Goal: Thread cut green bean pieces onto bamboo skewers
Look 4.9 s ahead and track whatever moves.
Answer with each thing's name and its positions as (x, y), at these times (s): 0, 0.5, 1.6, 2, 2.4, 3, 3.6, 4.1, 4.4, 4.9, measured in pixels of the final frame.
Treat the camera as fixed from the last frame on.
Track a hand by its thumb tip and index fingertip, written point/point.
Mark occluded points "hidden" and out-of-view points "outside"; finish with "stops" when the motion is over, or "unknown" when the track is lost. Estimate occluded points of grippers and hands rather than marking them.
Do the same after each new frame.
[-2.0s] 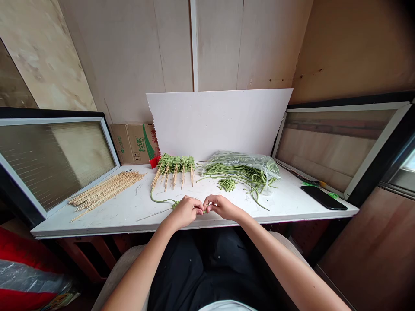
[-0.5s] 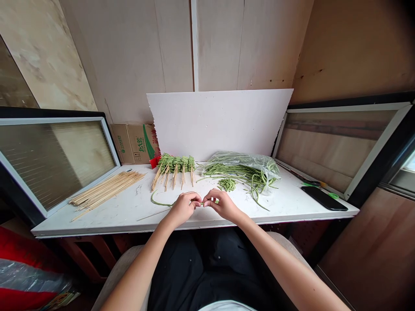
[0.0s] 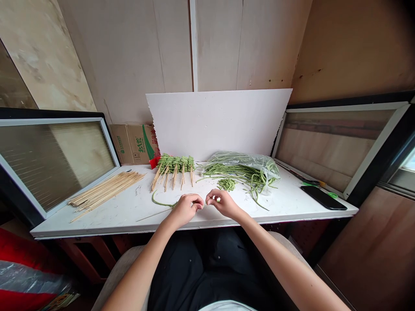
left hand: (198, 205)/(202, 208) (201, 204)/(202, 205) (201, 205)/(206, 197) (201, 203)/(202, 203) (202, 205)/(203, 207) (199, 209)/(202, 212) (204, 208)/(205, 210) (204, 208)/(205, 210) (203, 208)/(205, 204) (204, 208)/(203, 202)
right hand: (208, 199)/(207, 202) (217, 193)/(218, 197) (203, 204)/(203, 204) (205, 200)/(205, 200) (204, 203)/(204, 204) (207, 206)/(203, 208) (211, 197)/(212, 199) (212, 201)/(214, 202) (208, 196)/(209, 202) (202, 204)/(202, 203)

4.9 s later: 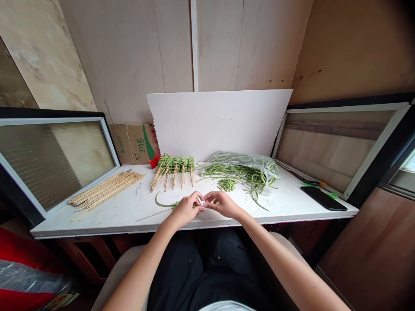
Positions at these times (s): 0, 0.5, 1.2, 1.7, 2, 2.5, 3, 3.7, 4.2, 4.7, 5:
left hand: (204, 208)/(203, 202) (204, 207)/(203, 206) (203, 206)/(203, 206) (204, 206)/(203, 208) (203, 206)/(203, 208) (203, 207)/(203, 209) (203, 208)/(203, 210) (204, 211)/(201, 213) stops

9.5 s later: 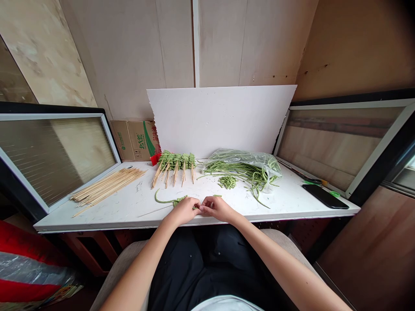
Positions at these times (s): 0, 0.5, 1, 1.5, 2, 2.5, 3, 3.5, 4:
left hand: (202, 210)/(201, 212) (200, 207)/(200, 211) (201, 203)/(202, 205) (200, 204)/(203, 208) (199, 197)/(202, 198) (197, 196)/(203, 195) (199, 198)/(203, 190) (202, 198)/(204, 197) (201, 198)/(204, 200)
right hand: (199, 208)/(202, 210) (200, 212)/(202, 209) (201, 205)/(203, 203) (207, 203)/(204, 205) (209, 193)/(209, 193) (219, 189)/(220, 192) (208, 197)/(207, 194) (206, 197)/(206, 196) (211, 192)/(212, 194)

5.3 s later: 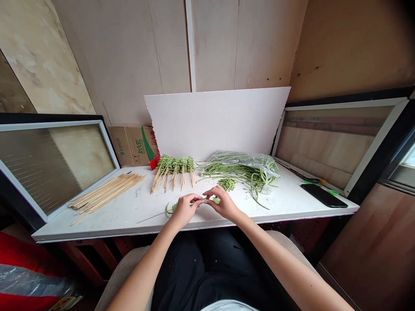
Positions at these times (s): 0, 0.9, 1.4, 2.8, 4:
long green bean: (169, 213) (169, 214) (167, 219) (201, 205) (198, 202)
left hand: (201, 201)/(203, 200) (203, 205)/(204, 205) (202, 206)/(204, 194) (204, 204)/(206, 210) (207, 202)/(209, 197)
right hand: (204, 200)/(203, 197) (218, 189)/(221, 195) (204, 203)/(203, 203) (206, 204)/(207, 205) (225, 189)/(227, 194)

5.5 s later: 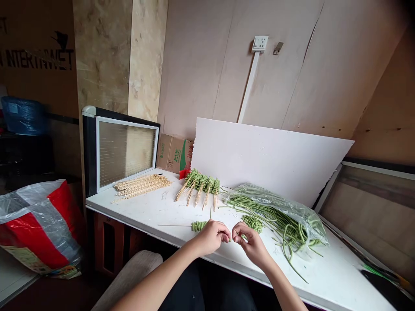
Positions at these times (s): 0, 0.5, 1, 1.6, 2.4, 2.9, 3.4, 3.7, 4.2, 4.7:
long green bean: (225, 237) (214, 229) (199, 254) (210, 248) (225, 235) (218, 231) (205, 253) (206, 254) (204, 251) (221, 232)
left hand: (226, 236)/(233, 241) (223, 232)/(224, 233) (219, 231)/(227, 223) (227, 230)/(229, 230) (227, 237)/(232, 241) (228, 234)/(230, 236) (228, 238)/(229, 238) (227, 239)/(228, 239) (225, 237)/(227, 237) (227, 238)/(227, 231)
right hand: (232, 234)/(232, 239) (254, 229)/(253, 233) (241, 232)/(239, 229) (234, 229)/(233, 228) (231, 234)/(231, 237) (248, 225)/(246, 226) (256, 235)/(257, 240) (251, 239)/(250, 237) (243, 227)/(241, 227) (228, 235)/(226, 229)

